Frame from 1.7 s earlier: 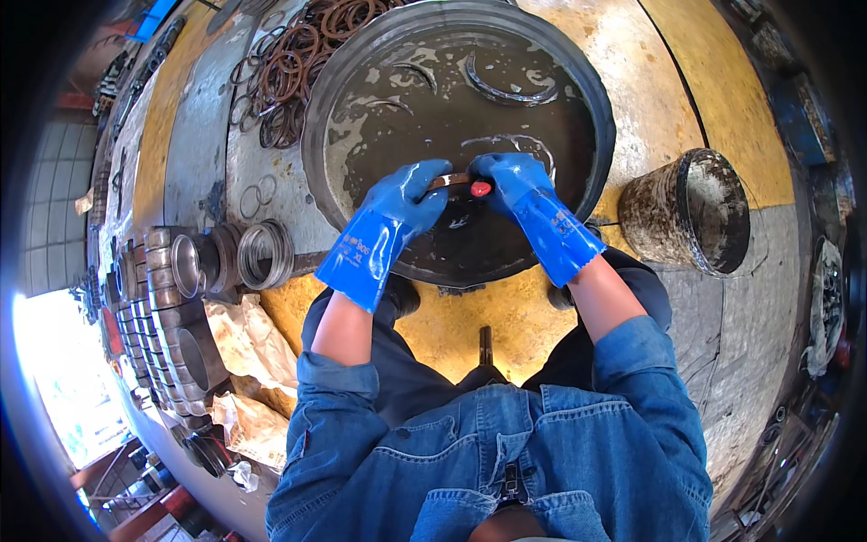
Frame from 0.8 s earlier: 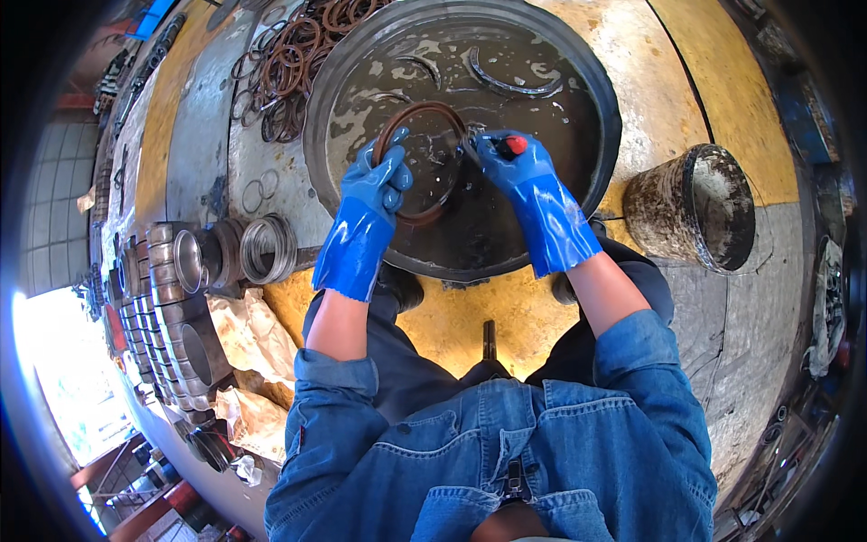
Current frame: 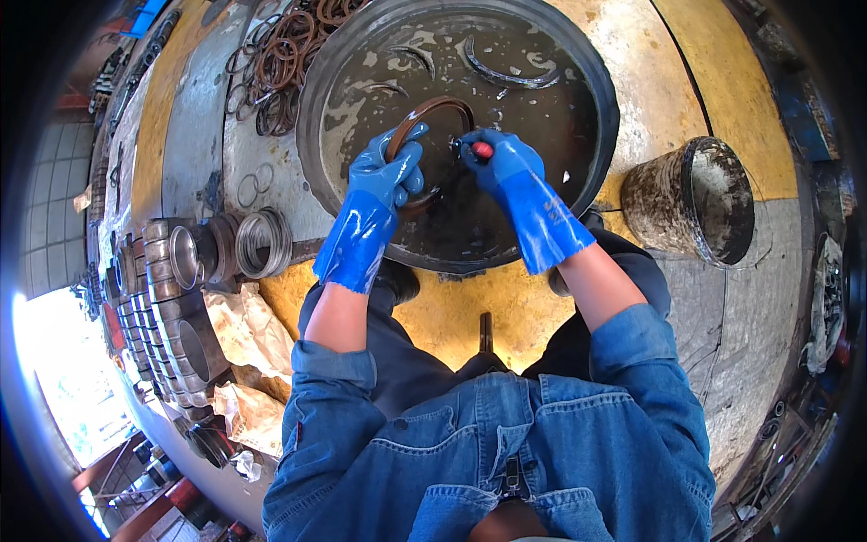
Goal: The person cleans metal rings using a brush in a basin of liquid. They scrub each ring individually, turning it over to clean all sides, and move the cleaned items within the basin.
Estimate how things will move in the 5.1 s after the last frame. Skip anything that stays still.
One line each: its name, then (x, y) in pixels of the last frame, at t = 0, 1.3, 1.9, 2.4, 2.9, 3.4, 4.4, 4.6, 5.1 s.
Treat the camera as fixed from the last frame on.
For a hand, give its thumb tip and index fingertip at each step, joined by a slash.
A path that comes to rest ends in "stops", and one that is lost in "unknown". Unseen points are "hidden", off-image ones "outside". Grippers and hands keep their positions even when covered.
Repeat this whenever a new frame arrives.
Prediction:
brush with red-tipped black handle: (473, 149) (502, 147) (485, 171) (466, 137) (480, 165) (458, 158) (460, 159) (467, 151) (465, 174)
brown metal ring: (429, 153) (400, 132) (445, 169) (410, 168) (404, 144) (423, 150) (417, 149) (420, 147) (404, 143)
left hand: (417, 148)/(417, 133) (352, 136)/(361, 116) (439, 180)/(438, 159) (386, 146)/(392, 138) (381, 145)/(388, 128) (417, 152)/(419, 137) (404, 149)/(407, 136) (407, 147)/(408, 133) (385, 137)/(384, 126)
right hand: (466, 156)/(471, 147) (479, 144)/(482, 152) (476, 167)/(476, 153) (452, 142)/(448, 126) (468, 160)/(465, 171) (461, 159)/(451, 141) (463, 158)/(447, 135) (470, 156)/(456, 132) (456, 170)/(448, 173)

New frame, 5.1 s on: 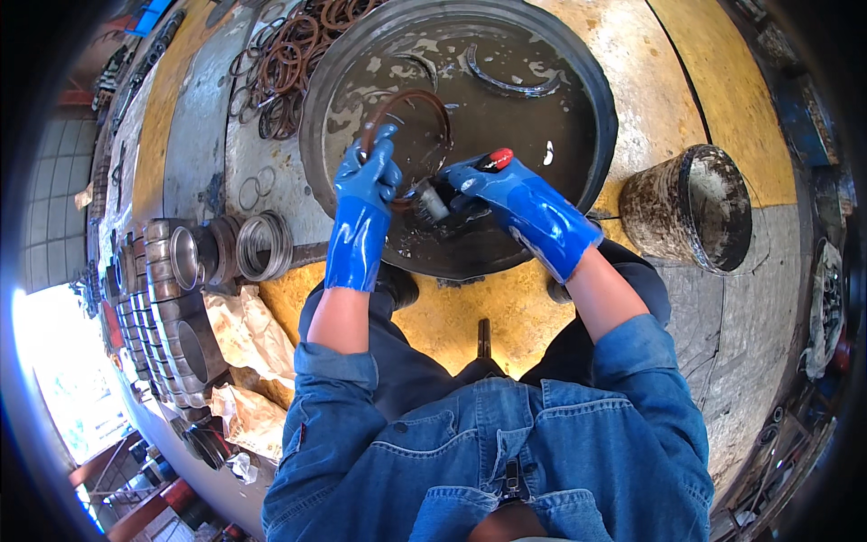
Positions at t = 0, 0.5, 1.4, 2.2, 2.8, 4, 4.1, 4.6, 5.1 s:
brush with red-tipped black handle: (466, 180) (466, 171) (490, 156) (543, 131) (488, 136) (571, 103) (574, 107) (555, 110) (482, 129)
brown metal ring: (406, 149) (399, 150) (408, 144) (419, 136) (444, 150) hidden hidden hidden hidden
left hand: (388, 142)/(387, 131) (346, 135)/(379, 127) (356, 136)/(395, 128) (447, 190)/(444, 188) (470, 209)/(468, 206) (398, 150)/(382, 143) (409, 172)/(385, 162) (410, 168)/(395, 163) (338, 162)/(332, 161)
right hand: (457, 176)/(449, 179) (450, 177)/(449, 165) (476, 152)/(476, 159) (541, 146)/(539, 146) (493, 144)/(487, 136) (559, 97)/(560, 104) (562, 97)/(564, 106) (540, 107)/(545, 116) (471, 136)/(476, 141)

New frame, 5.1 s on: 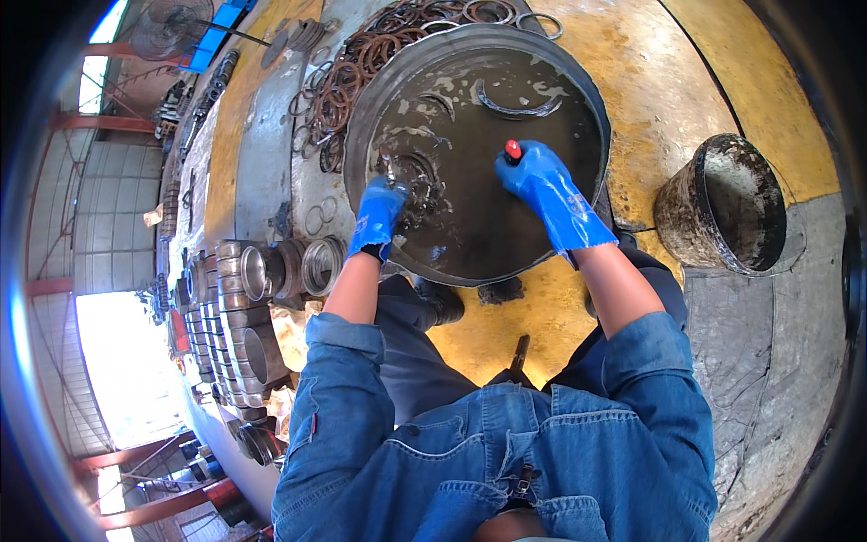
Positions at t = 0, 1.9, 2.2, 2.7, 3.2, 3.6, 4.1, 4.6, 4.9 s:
brush with red-tipped black handle: (512, 153) (521, 157) (476, 206) (528, 185) (529, 169) (537, 154) (542, 173) (503, 202) (500, 194)
brown metal ring: hidden (478, 206) (459, 199) (463, 172) (461, 190) (461, 196) (469, 186) (468, 179) (472, 191)
left hand: (404, 185)/(400, 185) (471, 200)/(478, 199) (448, 186)/(469, 187) (437, 170)/(444, 171) (431, 174)/(439, 177) (435, 178)/(439, 184) (442, 172)/(449, 180) (449, 175)/(451, 178) (456, 178)/(459, 181)
right hand: (502, 160)/(510, 164) (498, 156)/(499, 158) (468, 212)/(462, 203) (506, 194)/(505, 198) (511, 169)/(511, 170) (535, 163)/(530, 166) (533, 163)/(529, 167) (487, 206)/(494, 206) (506, 192)/(487, 165)

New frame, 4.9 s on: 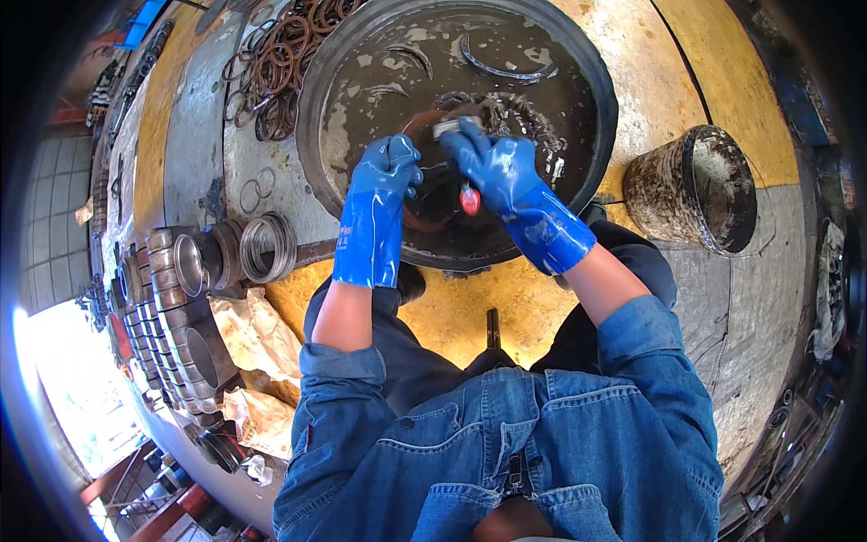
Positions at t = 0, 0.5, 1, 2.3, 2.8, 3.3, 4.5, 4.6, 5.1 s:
brush with red-tipped black handle: (463, 165) (480, 153) (469, 170) (490, 152) (510, 139) (505, 146) (464, 174) (467, 172) (468, 157)
brown metal ring: (431, 163) (434, 155) (435, 144) (401, 129) (434, 123) (441, 144) (427, 151) stops
left hand: (412, 148)/(413, 151) (416, 148)/(414, 148) (412, 144)/(412, 146) (370, 138)/(377, 136) (390, 130)/(363, 114) (430, 156)/(422, 148) (410, 132)/(409, 136) (409, 129)/(410, 136) (418, 131)/(418, 140)
right hand: (470, 163)/(448, 132) (467, 162)/(474, 159) (450, 171)/(449, 177) (470, 151)/(467, 157) (477, 150)/(482, 149) (487, 154)/(493, 147) (450, 182)/(449, 172) (465, 175)/(460, 157) (470, 161)/(465, 142)

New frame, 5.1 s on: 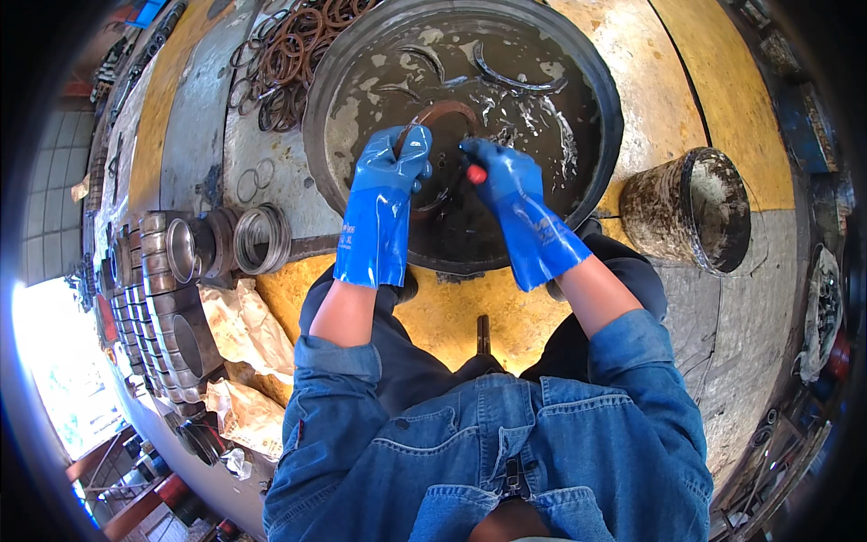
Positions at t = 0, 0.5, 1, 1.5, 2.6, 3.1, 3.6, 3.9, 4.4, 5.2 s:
brush with red-tipped black handle: (471, 163) (467, 164) (471, 178) (544, 139) (511, 133) (521, 151) (514, 131) (462, 138) (506, 155) (487, 171)
brown metal ring: (436, 154) (433, 154) (440, 149) (473, 171) (444, 159) (431, 171) (438, 168) (424, 169) (416, 155) (420, 142)
left hand: (426, 133)/(424, 141) (426, 135)/(421, 140) (432, 138)/(425, 138) (453, 191)/(457, 174) (437, 170)/(436, 151) (405, 152)/(410, 142) (407, 153)/(411, 145) (400, 150)/(404, 141) (384, 140)/(392, 129) (395, 137)/(402, 122)
right hand: (473, 166)/(469, 147) (463, 167)/(452, 139) (458, 177)/(452, 178) (522, 141)/(526, 140) (488, 136)/(481, 138) (500, 147)/(503, 153) (487, 131)/(487, 132) (468, 157)/(461, 165) (489, 151)/(487, 168) (468, 175)/(467, 189)

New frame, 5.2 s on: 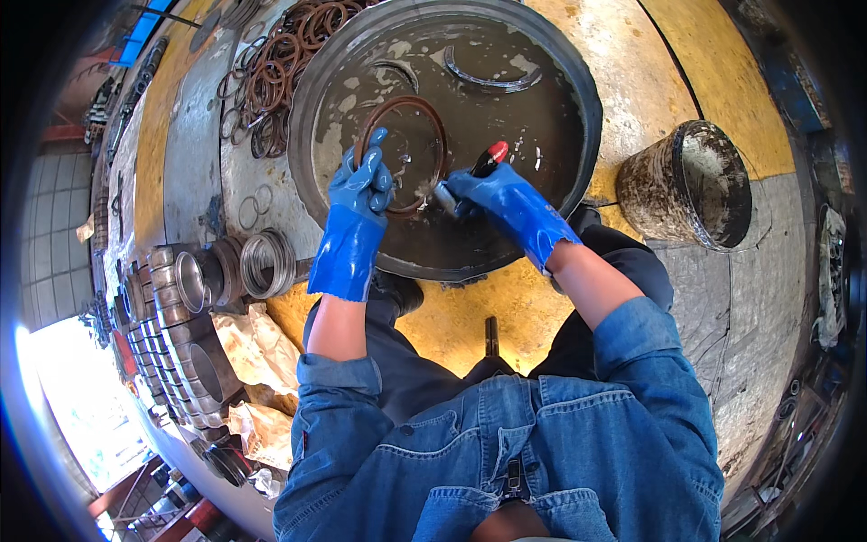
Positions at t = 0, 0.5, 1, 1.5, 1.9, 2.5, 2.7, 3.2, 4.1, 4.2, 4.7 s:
brush with red-tipped black handle: (473, 175) (467, 162) (463, 180) (498, 153) (477, 183) (432, 171) (475, 135) (472, 144) (460, 168) (461, 161) (466, 160)
brown metal ring: (401, 154) (424, 163) (424, 160) (416, 139) (445, 177) (422, 180) (411, 175) (402, 171) (418, 168) (424, 164) (427, 159)
left hand: (376, 153)/(382, 136) (409, 159)/(411, 145) (403, 159)/(406, 143) (367, 152)/(374, 131) (433, 184)/(433, 155) (395, 163)/(396, 154) (394, 162)/(394, 149) (380, 158)/(380, 145) (409, 161)/(408, 147) (412, 160)/(412, 145) (413, 159)/(414, 143)
right hand: (453, 181)/(455, 194) (466, 158)/(445, 133) (445, 181)/(445, 194) (468, 155)/(471, 166) (476, 182)/(472, 167) (420, 170)/(408, 149) (458, 130)/(458, 124) (451, 153)/(450, 147) (455, 166)/(444, 143) (461, 165)/(455, 142) (445, 164)/(440, 166)

